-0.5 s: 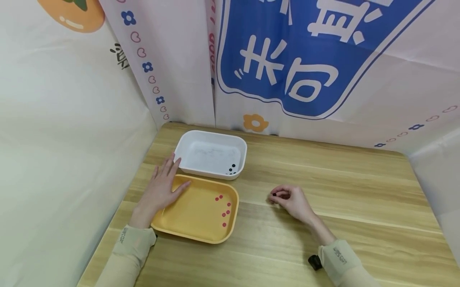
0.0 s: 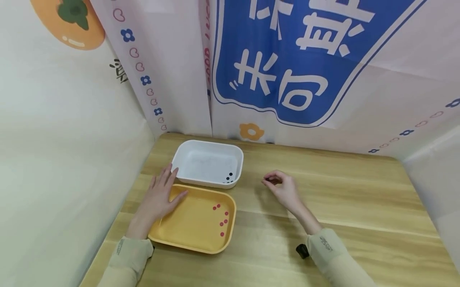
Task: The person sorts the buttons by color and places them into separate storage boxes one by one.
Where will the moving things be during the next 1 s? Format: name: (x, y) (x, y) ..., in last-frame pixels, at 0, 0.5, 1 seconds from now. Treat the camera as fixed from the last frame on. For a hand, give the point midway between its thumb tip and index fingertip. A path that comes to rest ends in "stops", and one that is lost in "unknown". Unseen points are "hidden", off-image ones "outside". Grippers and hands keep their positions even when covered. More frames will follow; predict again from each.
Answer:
small black button: (267, 179) (249, 167) (231, 165)
right hand: (257, 180) (238, 168) (223, 164)

